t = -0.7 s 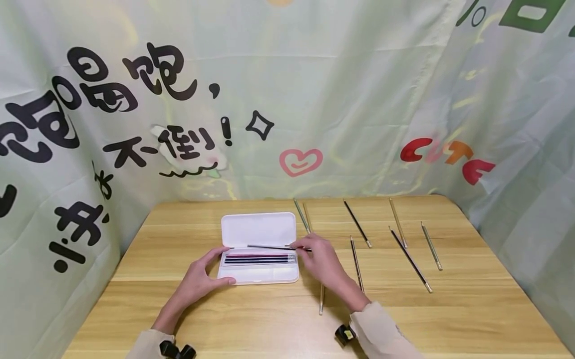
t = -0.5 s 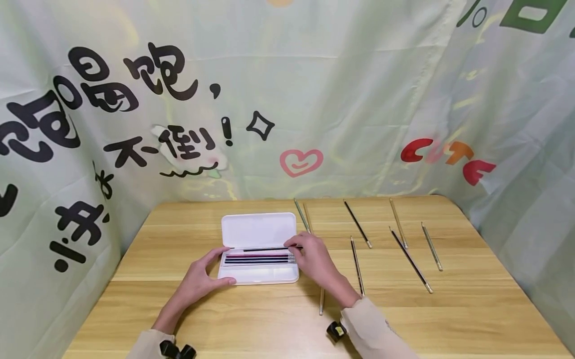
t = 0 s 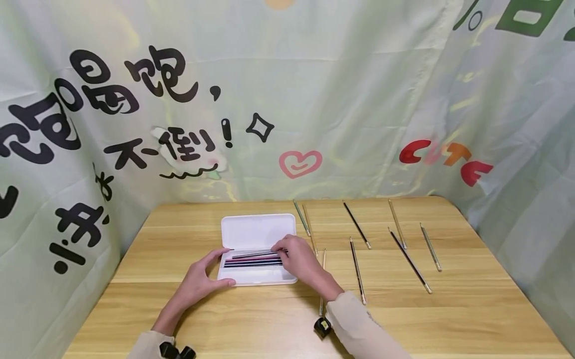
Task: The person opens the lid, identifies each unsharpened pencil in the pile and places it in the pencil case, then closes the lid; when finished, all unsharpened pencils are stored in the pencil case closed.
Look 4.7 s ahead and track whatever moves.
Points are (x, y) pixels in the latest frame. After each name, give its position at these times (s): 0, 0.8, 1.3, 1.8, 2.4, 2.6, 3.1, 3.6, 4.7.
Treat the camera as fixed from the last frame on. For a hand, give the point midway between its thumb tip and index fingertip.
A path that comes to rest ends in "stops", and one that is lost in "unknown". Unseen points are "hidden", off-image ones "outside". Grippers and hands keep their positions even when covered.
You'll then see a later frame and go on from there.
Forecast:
tan wooden pencil: (310, 229) (310, 229) (310, 229) (310, 229) (309, 229) (308, 229) (308, 230) (303, 212) (257, 263)
green pencil: (301, 217) (301, 217) (301, 217) (301, 217) (299, 219) (296, 221) (281, 211) (257, 219) (257, 219)
right hand: (280, 253) (274, 253) (293, 246) (317, 236) (322, 242) (322, 242) (323, 240) (321, 228) (287, 262)

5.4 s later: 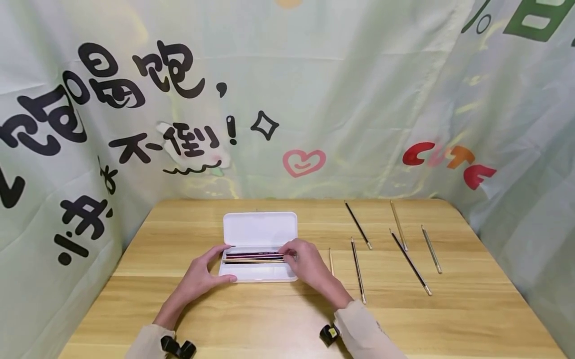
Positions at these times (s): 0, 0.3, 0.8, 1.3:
right hand: (287, 256) (300, 236) (303, 228) (295, 249)

